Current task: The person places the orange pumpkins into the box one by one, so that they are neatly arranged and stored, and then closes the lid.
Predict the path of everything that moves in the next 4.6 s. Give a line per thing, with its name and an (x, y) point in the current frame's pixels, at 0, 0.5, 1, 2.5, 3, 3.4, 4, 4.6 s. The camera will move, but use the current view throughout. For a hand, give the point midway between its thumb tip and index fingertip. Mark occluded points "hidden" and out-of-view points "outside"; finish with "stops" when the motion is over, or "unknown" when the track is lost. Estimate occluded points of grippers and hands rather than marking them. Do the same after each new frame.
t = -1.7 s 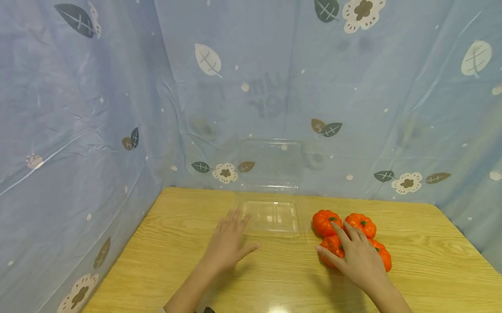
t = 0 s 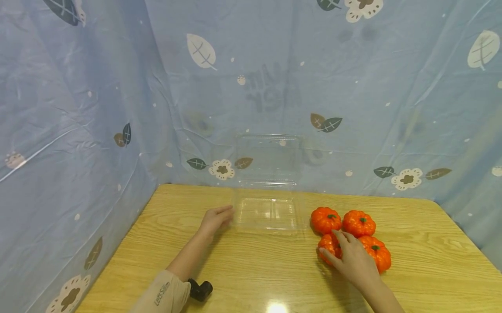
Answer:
small orange pumpkin: (330, 249) (330, 247) (328, 248) (334, 253) (335, 249) (336, 245) (318, 237) (290, 228)
right hand: (329, 243) (330, 249) (327, 248) (328, 251) (330, 246) (331, 241) (311, 236) (285, 228)

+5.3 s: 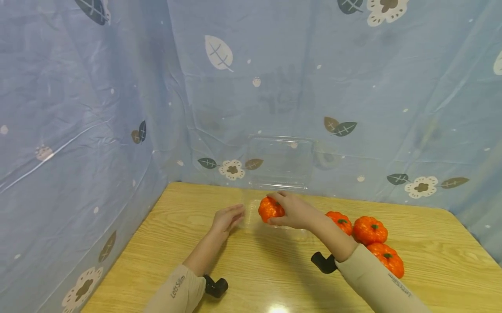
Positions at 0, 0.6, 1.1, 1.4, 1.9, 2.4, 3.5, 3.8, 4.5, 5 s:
small orange pumpkin: (271, 210) (265, 207) (262, 204) stops
right hand: (269, 210) (263, 206) (259, 204) (258, 203) (256, 201) (256, 199) (276, 219) (282, 225) (292, 232) (312, 237)

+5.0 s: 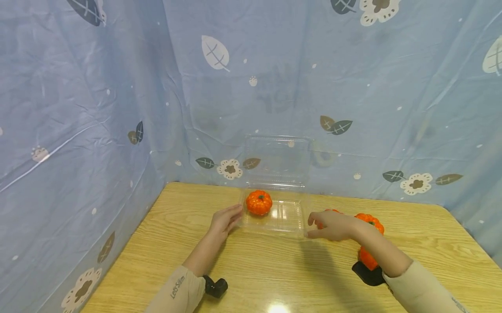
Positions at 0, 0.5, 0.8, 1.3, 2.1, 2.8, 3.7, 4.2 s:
small orange pumpkin: (371, 258) (371, 258) (371, 258) (371, 258) (377, 254) (376, 255) (378, 260) (381, 259)
right hand: (309, 234) (329, 239) (340, 245) (361, 253) (376, 255) (374, 256) (376, 262) (379, 260)

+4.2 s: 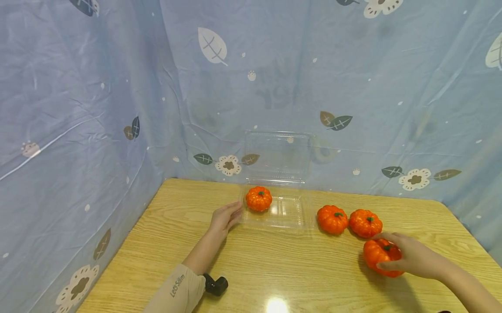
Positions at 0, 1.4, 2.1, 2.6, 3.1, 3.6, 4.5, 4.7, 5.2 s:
small orange pumpkin: (383, 257) (355, 238) (333, 223) (316, 213) (303, 207) (292, 203) (285, 202) stops
right hand: (378, 256) (350, 238) (328, 223) (312, 213) (299, 207) (289, 202) (281, 200) stops

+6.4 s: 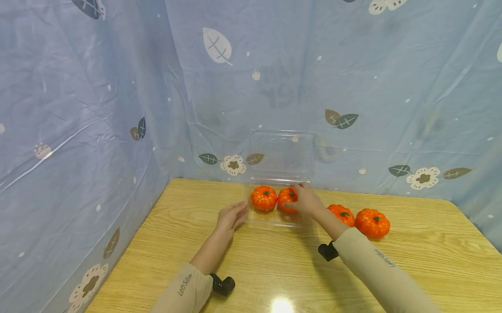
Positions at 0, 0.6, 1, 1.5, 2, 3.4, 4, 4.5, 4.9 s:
right hand: (288, 196) (296, 198) (300, 219) (302, 227) (314, 225) (337, 218) stops

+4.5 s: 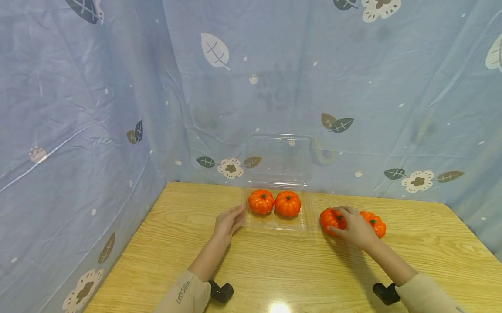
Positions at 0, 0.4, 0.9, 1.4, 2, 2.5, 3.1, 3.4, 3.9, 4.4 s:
small orange pumpkin: (333, 222) (333, 222) (332, 220) (332, 220) (335, 219) (338, 217) (334, 210) (326, 207) (307, 207) (288, 209)
right hand: (332, 220) (332, 221) (331, 222) (329, 220) (331, 219) (335, 217) (331, 210) (322, 208) (303, 207) (285, 210)

